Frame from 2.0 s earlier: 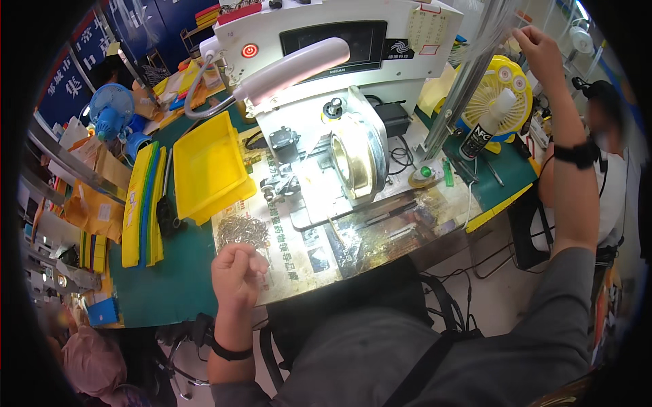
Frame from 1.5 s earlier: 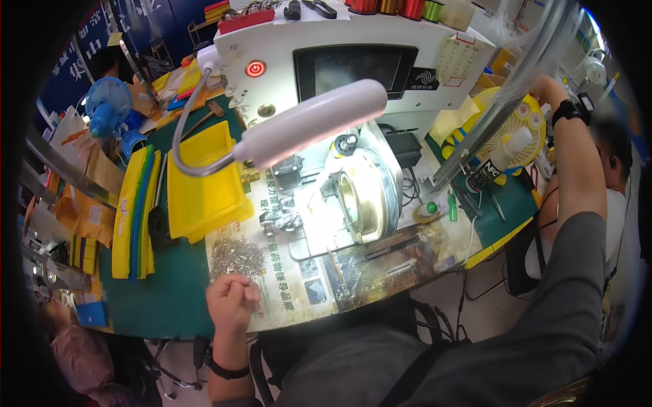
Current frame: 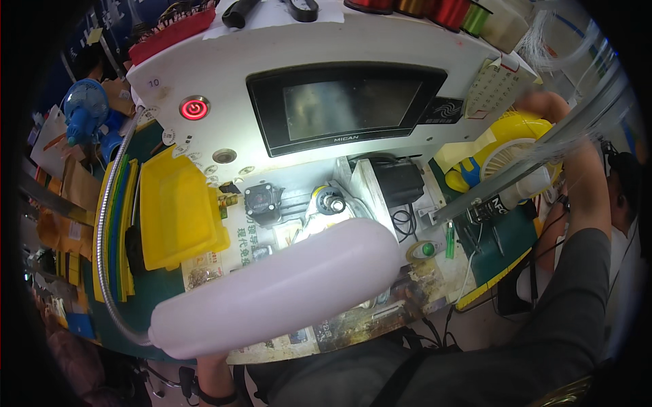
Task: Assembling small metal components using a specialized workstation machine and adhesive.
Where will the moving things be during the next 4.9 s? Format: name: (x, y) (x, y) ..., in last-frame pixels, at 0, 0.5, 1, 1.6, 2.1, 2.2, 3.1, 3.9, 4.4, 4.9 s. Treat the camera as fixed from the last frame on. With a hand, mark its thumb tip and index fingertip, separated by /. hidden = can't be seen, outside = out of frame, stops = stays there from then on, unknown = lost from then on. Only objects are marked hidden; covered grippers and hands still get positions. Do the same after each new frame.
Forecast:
left hand: (208, 319)/(218, 320) (213, 318)/(223, 318) (182, 339)/(194, 334) (181, 337)/(191, 331) (184, 337)/(193, 330) (185, 337)/(194, 329) (189, 339)/(198, 331) stops
right hand: (523, 118)/(517, 114) (560, 85)/(557, 77) (406, 356)/(401, 361) (287, 364)/(277, 350) (268, 352)/(264, 329) (263, 351)/(258, 327) (255, 341)/(249, 316) (283, 329)/(275, 319) (297, 346)/(287, 328) (303, 349)/(292, 326)

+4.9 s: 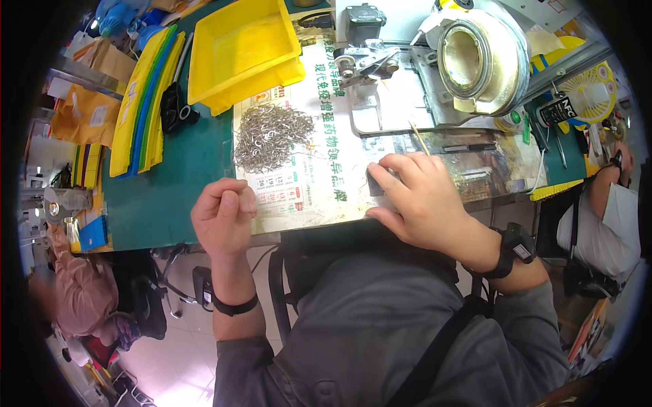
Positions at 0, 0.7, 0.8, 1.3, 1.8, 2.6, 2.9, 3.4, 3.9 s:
clear fishing line: hidden hidden hidden hidden (375, 165) (355, 65) (354, 73) (363, 71) (437, 125)
left hand: (227, 194)/(241, 182) (363, 261)/(372, 214) (362, 255)/(367, 192) (335, 219)/(322, 163) (367, 162)/(370, 166) (314, 82)/(310, 73) (341, 97)/(328, 102) (344, 91)/(328, 98) (399, 149)/(408, 94)
right hand: (378, 213)/(375, 172) (405, 218)/(403, 206) (407, 217)/(407, 209) (430, 203)/(435, 200) (381, 182)/(391, 168) (390, 62)/(387, 65) (389, 62)/(385, 65) (388, 61)/(390, 63) (449, 150)/(431, 129)

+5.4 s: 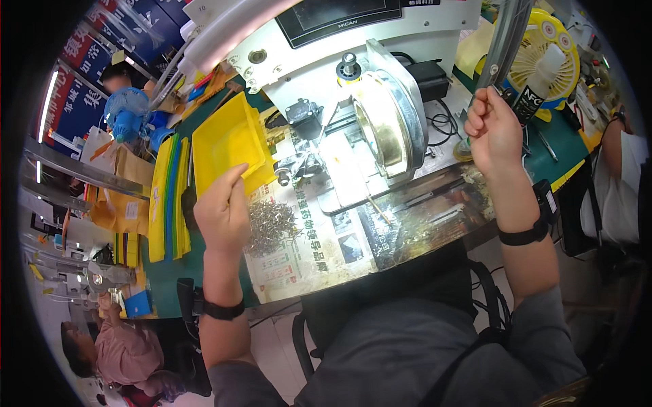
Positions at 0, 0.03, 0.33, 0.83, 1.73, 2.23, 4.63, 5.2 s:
clear fishing line: (372, 124) (371, 125) (345, 140) (306, 163) hidden hidden hidden hidden
left hand: (240, 182)/(242, 169) (241, 180)/(244, 167) (284, 198)/(281, 186) (309, 182)/(303, 186) (312, 182)/(309, 186) (314, 188)/(306, 195) unknown
right hand: (490, 89)/(479, 93) (490, 89)/(478, 93) (492, 163)/(474, 169) (317, 152)/(318, 157) (323, 153)/(321, 153) (333, 157)/(329, 164) unknown

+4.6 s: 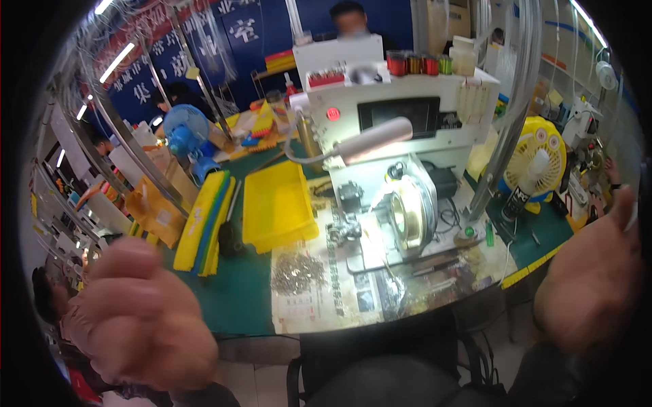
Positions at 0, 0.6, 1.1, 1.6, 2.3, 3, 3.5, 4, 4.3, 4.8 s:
clear fishing line: hidden hidden hidden hidden (345, 231) (360, 217) (361, 235) (354, 229) stops
left hand: (163, 399)/(120, 306) outside outside (330, 289)/(341, 275) (338, 251)/(333, 252) (348, 211)/(354, 208) (354, 256)/(363, 252) (365, 320)/(369, 309) (340, 248)/(334, 250) (343, 252)/(333, 250)

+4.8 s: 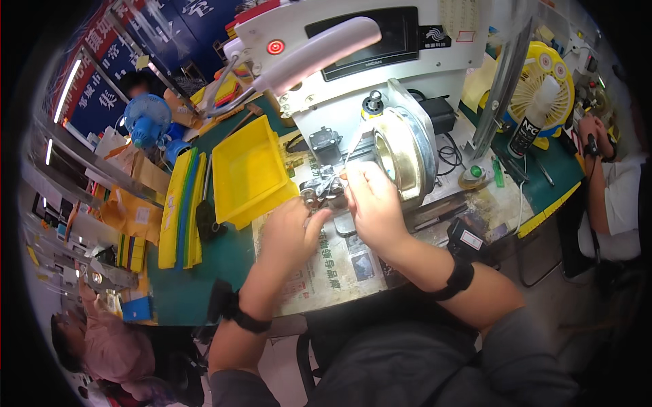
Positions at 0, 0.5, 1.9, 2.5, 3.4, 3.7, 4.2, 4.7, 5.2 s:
clear fishing line: (338, 179) (328, 183) (359, 215) (370, 229) (333, 181) (337, 180) (329, 186) (331, 161) (337, 163)
left hand: (329, 212)/(318, 211) (324, 206)/(313, 211) (341, 214)/(345, 209) (353, 226)/(351, 224) (327, 203)/(321, 207) (322, 211)/(315, 208) (310, 184)/(311, 176) (316, 129)/(318, 137) (320, 148)/(324, 150)
right hand: (349, 173)/(343, 181) (341, 174)/(343, 175) (368, 205)/(360, 216) (375, 236)/(375, 246) (341, 175)/(340, 179) (349, 180)/(344, 180) (347, 209)/(344, 188) (340, 198)/(339, 179) (350, 192)/(345, 196)

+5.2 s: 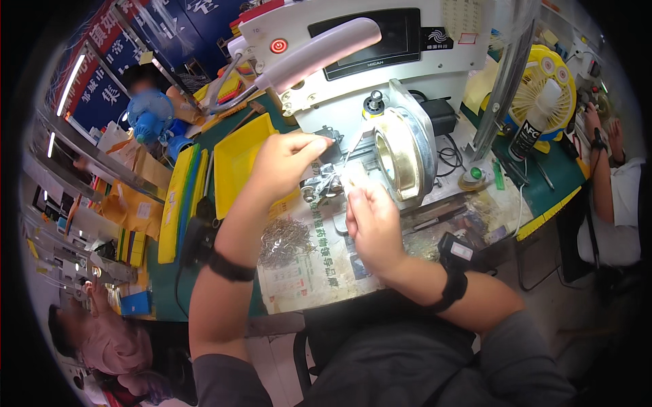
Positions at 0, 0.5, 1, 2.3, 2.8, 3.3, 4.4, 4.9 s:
thin wooden applicator stick: hidden hidden (378, 218) hidden (397, 203) (375, 226) (386, 241) (386, 241)
clear fishing line: (339, 163) (346, 167) (362, 242) hidden hidden hidden hidden hidden
left hand: (323, 148)/(326, 150) (344, 164)/(351, 168) (350, 236)/(353, 234) (341, 236)/(346, 229) (339, 241)/(346, 232) (337, 242)/(345, 232) (313, 234)/(311, 234) (316, 228)/(315, 223)
right hand: (351, 191)/(346, 195) (345, 164)/(345, 173) (370, 241)/(369, 252) (380, 238)/(379, 222) (408, 240)/(409, 219) (380, 262)/(377, 238) (452, 211)/(463, 173) (455, 211)/(465, 177)

